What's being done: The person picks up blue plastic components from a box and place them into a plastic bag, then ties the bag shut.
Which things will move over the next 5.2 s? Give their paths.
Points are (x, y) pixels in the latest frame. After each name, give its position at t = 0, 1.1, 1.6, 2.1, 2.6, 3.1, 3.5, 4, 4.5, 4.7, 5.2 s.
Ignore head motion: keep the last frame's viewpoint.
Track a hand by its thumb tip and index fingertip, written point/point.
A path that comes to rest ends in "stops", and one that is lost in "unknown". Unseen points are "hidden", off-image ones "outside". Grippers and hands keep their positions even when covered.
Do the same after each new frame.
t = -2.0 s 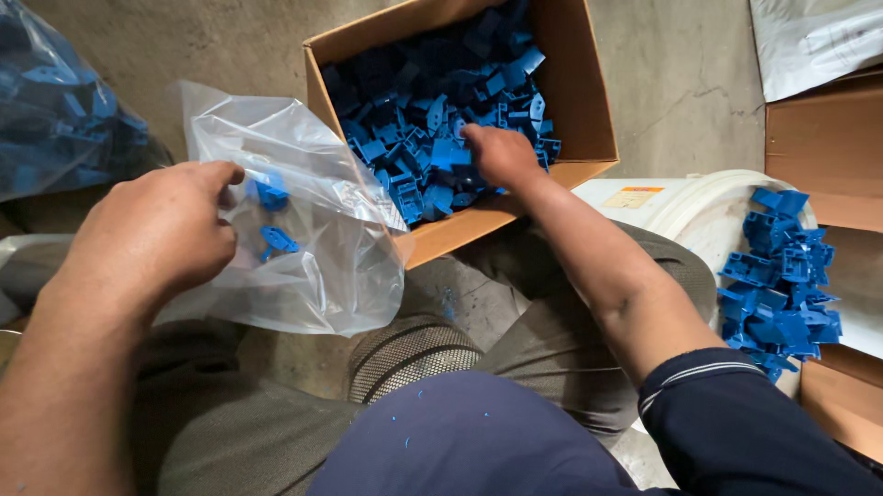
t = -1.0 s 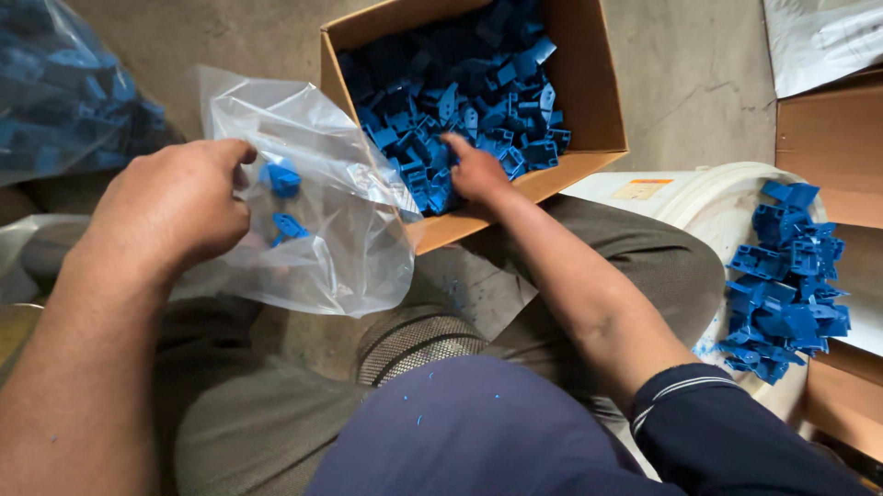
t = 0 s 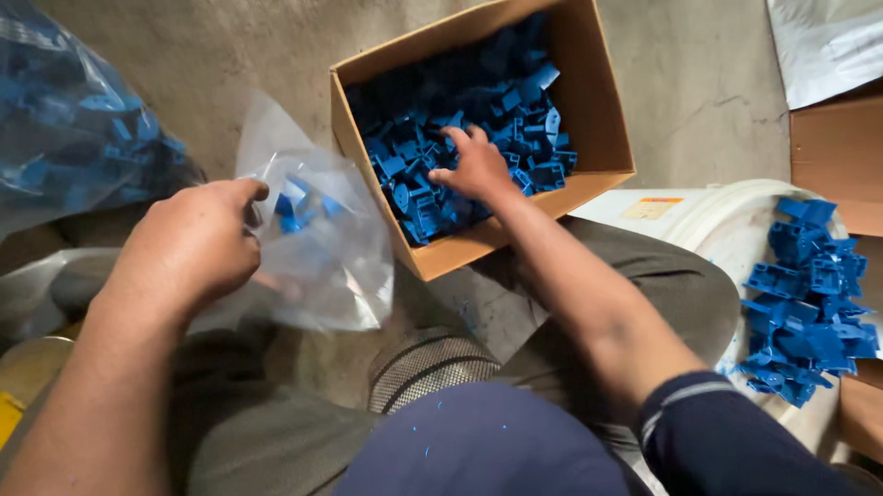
small clear plastic bag: (312, 223) (295, 218) (311, 219) (303, 207) (304, 189) (306, 191) (303, 193) (308, 205) (308, 199) (307, 195) (305, 204)
handful of blue plastic components: hidden hidden hidden hidden hidden hidden (444, 105) (400, 168) hidden hidden hidden
left hand: (237, 237)/(260, 188) (263, 229)/(290, 177) (209, 204)/(237, 153) (225, 233)/(267, 184) (223, 220)/(258, 174) (223, 222)/(255, 179) (219, 224)/(246, 175) (223, 228)/(250, 175) (235, 227)/(259, 173) (233, 224)/(258, 168) (226, 229)/(254, 174)
right hand: (428, 171)/(438, 123) (311, 201)/(316, 184) (370, 274)/(339, 220) (300, 146)/(292, 100) (398, 135)/(407, 88) (397, 125)/(399, 113) (450, 108)/(446, 100) (402, 163)/(397, 155) (412, 141)/(431, 118) (412, 151)/(424, 127) (458, 158)/(462, 135)

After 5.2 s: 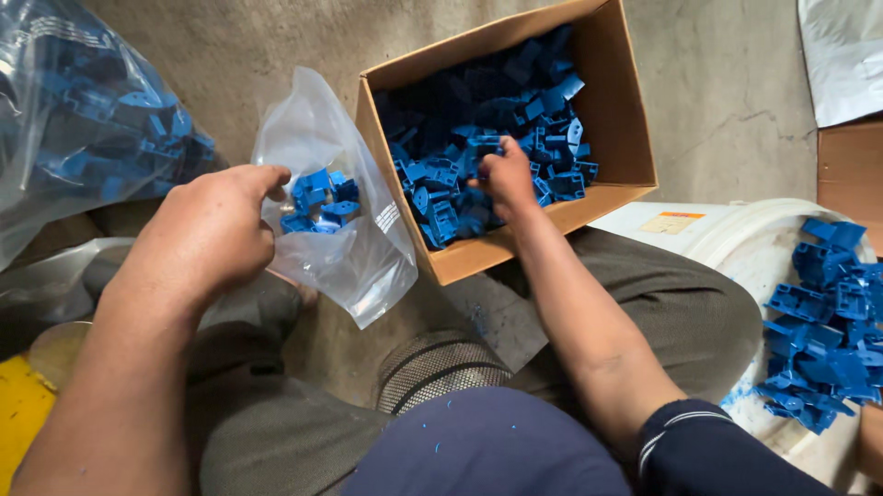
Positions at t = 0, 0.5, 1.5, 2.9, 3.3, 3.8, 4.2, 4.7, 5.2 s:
small clear plastic bag: (331, 204) (332, 198) (333, 204) (330, 199) (333, 182) (343, 193) (344, 192) (334, 195) (334, 188)
handful of blue plastic components: hidden (427, 167) (409, 162) hidden hidden hidden hidden hidden hidden
handful of blue plastic components: hidden hidden hidden (398, 128) (336, 208) hidden hidden hidden hidden
left hand: (256, 226)/(283, 173) (259, 227)/(285, 172) (260, 230)/(288, 177) (257, 224)/(273, 175) (262, 230)/(283, 175) (272, 227)/(286, 174) (272, 224)/(289, 173) (268, 229)/(288, 177) (276, 235)/(285, 173)
right hand: (478, 161)/(483, 137) (425, 177)/(428, 157) (427, 176)/(424, 144) (412, 120)/(421, 116) (368, 202)/(353, 189) (524, 192)/(497, 174) (497, 164)/(490, 151) (428, 188)/(415, 151) (428, 183)/(432, 162)

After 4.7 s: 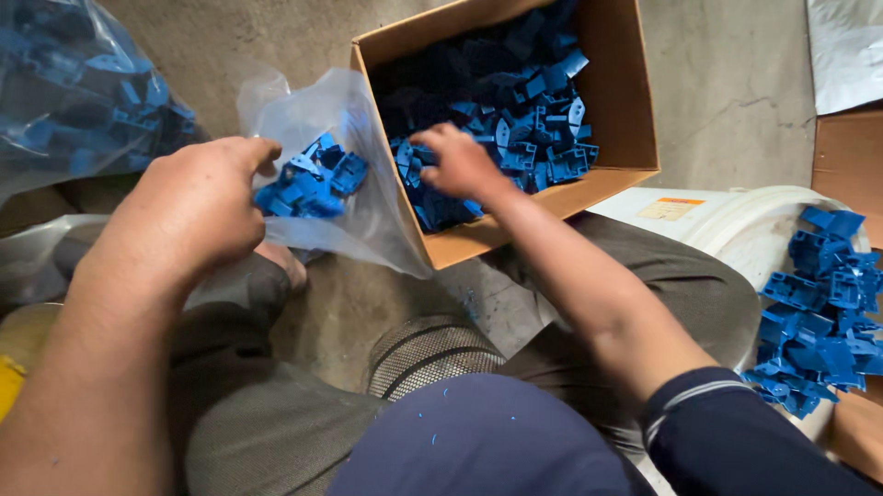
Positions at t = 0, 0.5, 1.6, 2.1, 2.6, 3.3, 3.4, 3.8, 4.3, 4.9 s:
small clear plastic bag: (320, 176) (320, 169) (319, 178) (318, 177) (320, 169) (313, 165) (315, 166) (319, 173) (301, 182) (305, 165)
handful of blue plastic components: hidden (419, 168) (330, 176) hidden hidden hidden hidden hidden hidden hidden
handful of blue plastic components: hidden hidden hidden (418, 168) (342, 180) hidden hidden hidden hidden hidden
handful of blue plastic components: hidden hidden hidden hidden hidden (442, 171) (440, 174) (485, 122) hidden hidden
left hand: (248, 210)/(271, 155) (257, 217)/(268, 151) (245, 213)/(270, 155) (249, 216)/(269, 159) (250, 207)/(276, 148) (239, 213)/(261, 151) (241, 215)/(262, 151) (256, 216)/(278, 147) (240, 223)/(239, 138) (237, 241)/(240, 151)
right hand: (420, 173)/(407, 134) (420, 168)/(425, 147) (404, 152)/(391, 123) (424, 183)/(425, 165) (410, 186)/(394, 165) (453, 181)/(444, 172) (455, 180)/(446, 174) (494, 141)/(504, 130) (413, 138)/(406, 114) (496, 60)/(539, 30)

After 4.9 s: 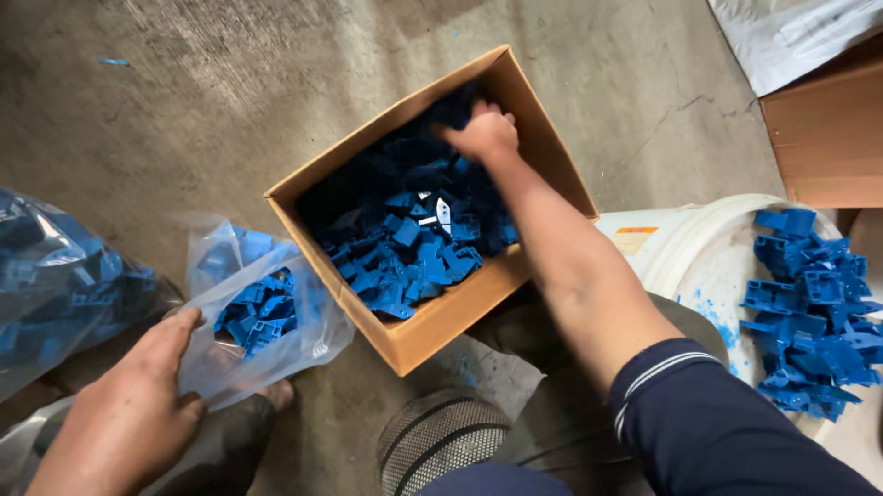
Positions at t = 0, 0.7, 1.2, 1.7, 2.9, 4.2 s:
small clear plastic bag: (259, 306) (262, 311) (256, 318) (241, 347) (250, 329) (263, 329)
handful of blue plastic components: hidden (413, 173) (449, 219) (367, 259) hidden hidden
handful of blue plastic components: hidden hidden hidden hidden (385, 221) (378, 271)
left hand: (200, 404)/(192, 313) (201, 400)/(194, 310) (196, 383)/(194, 297) (198, 389)/(214, 329) (204, 394)/(194, 305) (213, 393)/(205, 306)
right hand: (441, 143)/(477, 106) (411, 190)/(424, 149) (471, 180)/(430, 199) (411, 215)/(345, 229) (383, 229)/(393, 216) (373, 273)/(372, 249)

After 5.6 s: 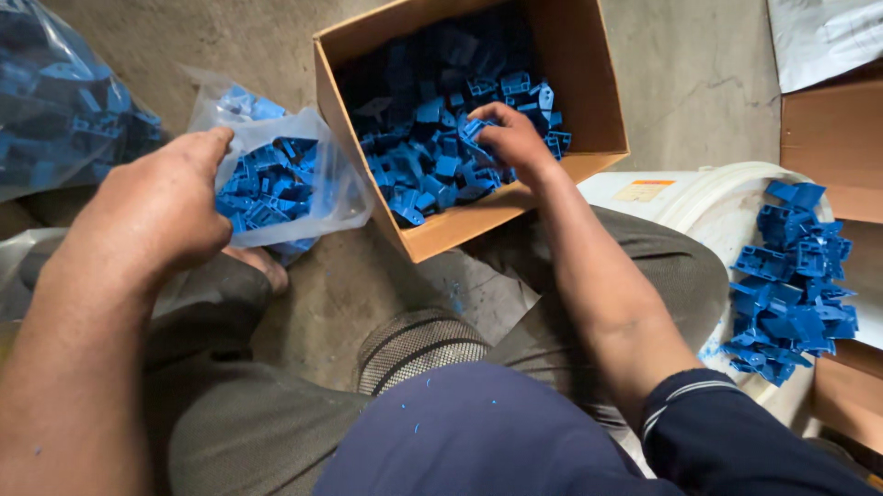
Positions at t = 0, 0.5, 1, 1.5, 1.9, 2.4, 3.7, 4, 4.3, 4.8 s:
small clear plastic bag: (276, 174) (286, 164) (265, 169) (273, 158) (275, 157) (277, 173) (283, 175) (283, 172) (271, 175) (240, 186)
handful of blue plastic components: (476, 136) (426, 162) (316, 176) hidden hidden hidden hidden hidden hidden hidden
handful of blue plastic components: hidden hidden hidden hidden (493, 68) (500, 98) hidden hidden hidden hidden
handful of blue plastic components: hidden hidden hidden hidden hidden hidden hidden (521, 97) (492, 115) (315, 184)
left hand: (216, 218)/(223, 129) (222, 214)/(226, 127) (214, 218)/(216, 134) (202, 218)/(211, 135) (202, 217)/(209, 139) (201, 225)/(210, 142) (211, 235)/(210, 142) (212, 232)/(210, 139) (219, 220)/(220, 133) (208, 205)/(222, 141)
right hand: (473, 141)/(468, 127) (415, 163)/(430, 153) (325, 184)/(319, 154) (432, 52)/(459, 16) (485, 67)/(493, 53) (490, 120)/(516, 72) (499, 128)/(518, 76) (513, 117)/(524, 97) (508, 112)/(496, 92) (307, 153)/(305, 151)

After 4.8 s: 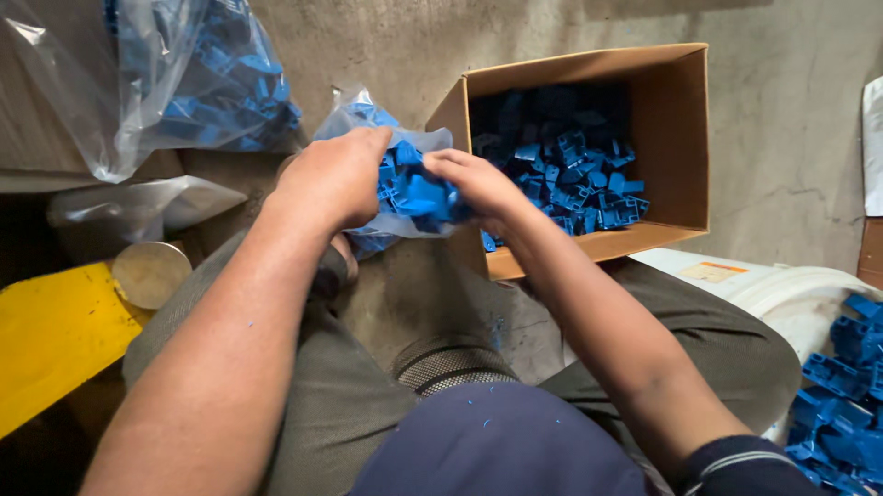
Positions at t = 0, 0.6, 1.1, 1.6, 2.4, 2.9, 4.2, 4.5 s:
small clear plastic bag: (384, 176) (402, 170) (401, 156) (409, 170) (403, 168) (399, 169) (407, 164) (407, 165)
handful of blue plastic components: hidden hidden (606, 190) (470, 185) hidden hidden hidden hidden
left hand: (358, 185)/(381, 140) (342, 200)/(361, 133) (356, 187)/(378, 136) (364, 202)/(390, 152) (343, 206)/(363, 136) (343, 206)/(363, 139) (350, 202)/(369, 133) (350, 202)/(368, 135)
right hand: (430, 166)/(423, 166) (598, 173)/(613, 158) (622, 201)/(623, 207) (492, 191)/(500, 172) (566, 181)/(561, 129) (570, 180)/(591, 134) (529, 191)/(553, 176) (556, 193)/(562, 188)

